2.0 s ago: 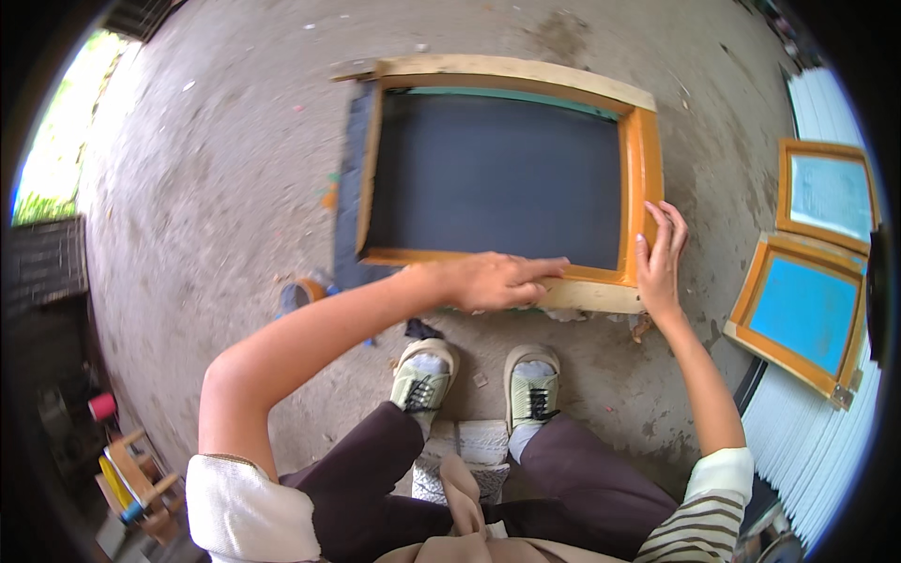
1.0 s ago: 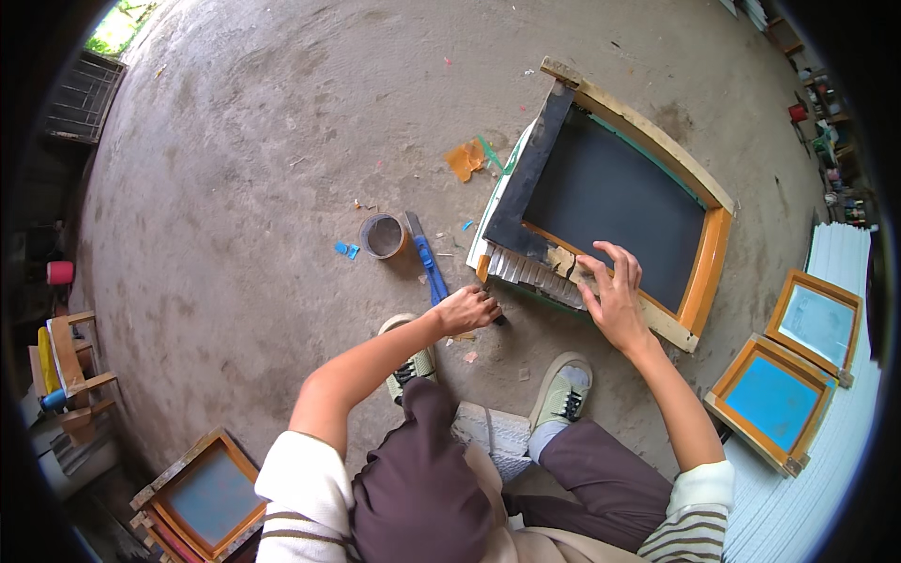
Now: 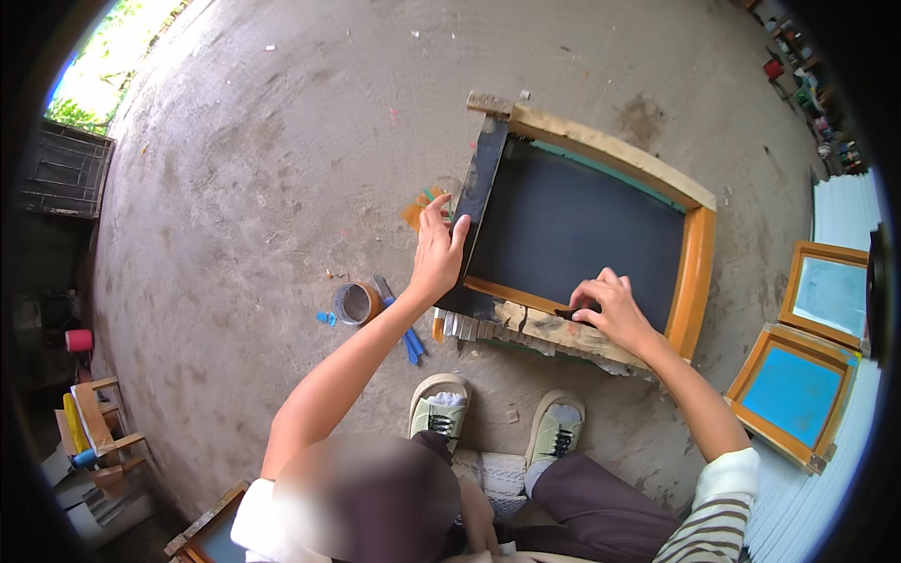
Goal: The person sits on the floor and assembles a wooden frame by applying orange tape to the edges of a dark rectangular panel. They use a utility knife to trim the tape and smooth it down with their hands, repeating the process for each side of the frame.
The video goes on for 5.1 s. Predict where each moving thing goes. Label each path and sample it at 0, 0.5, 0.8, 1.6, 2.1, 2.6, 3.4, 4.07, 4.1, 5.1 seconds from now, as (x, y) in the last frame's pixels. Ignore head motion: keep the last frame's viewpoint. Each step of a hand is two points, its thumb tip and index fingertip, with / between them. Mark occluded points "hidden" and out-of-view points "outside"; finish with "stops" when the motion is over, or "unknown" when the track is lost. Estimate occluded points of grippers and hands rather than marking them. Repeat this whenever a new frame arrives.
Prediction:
small black cloth: (579, 310) (491, 284) (528, 293) (580, 316) (609, 329) (628, 333) (655, 339) hidden hidden hidden
left hand: (467, 218)/(447, 197) (471, 221)/(449, 199) (472, 224)/(452, 201) (470, 228)/(452, 205) (467, 227)/(451, 202) (470, 244)/(467, 189) (464, 241)/(460, 187) (471, 243)/(468, 190) (472, 244)/(468, 190) (484, 246)/(474, 189)
right hand: (574, 321)/(578, 313) (495, 286)/(498, 281) (521, 301)/(529, 293) (485, 293)/(491, 285) (603, 336)/(613, 330) (582, 325)/(588, 318) (658, 340)/(659, 337) (671, 338)/(669, 335) (672, 337)/(669, 334) (498, 310)/(493, 300)

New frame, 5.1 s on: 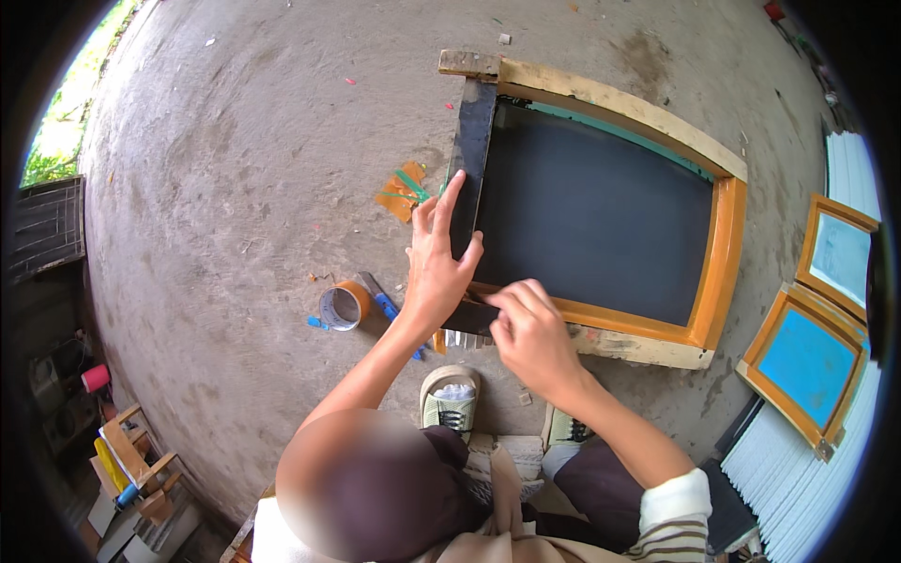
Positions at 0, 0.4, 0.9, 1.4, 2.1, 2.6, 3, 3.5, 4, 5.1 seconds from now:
small black cloth: hidden hidden hidden hidden (661, 328) (668, 332) (676, 332) (678, 330) (554, 302) (366, 283)
left hand: (478, 239)/(457, 175) (484, 238)/(465, 177) (475, 240)/(457, 180) (474, 227)/(438, 170) (461, 228)/(433, 173) (463, 229)/(438, 173) (460, 229)/(434, 173) (462, 230)/(436, 173) (473, 234)/(443, 176) (381, 314)/(366, 300)
right hand: (500, 318)/(494, 305) (480, 307)/(481, 298) (475, 303)/(481, 305) (593, 308)/(598, 320) (666, 335)/(670, 335) (678, 333)/(680, 331) (685, 326)/(689, 323) (689, 330)/(689, 324) (561, 306)/(571, 299) (375, 273)/(380, 262)

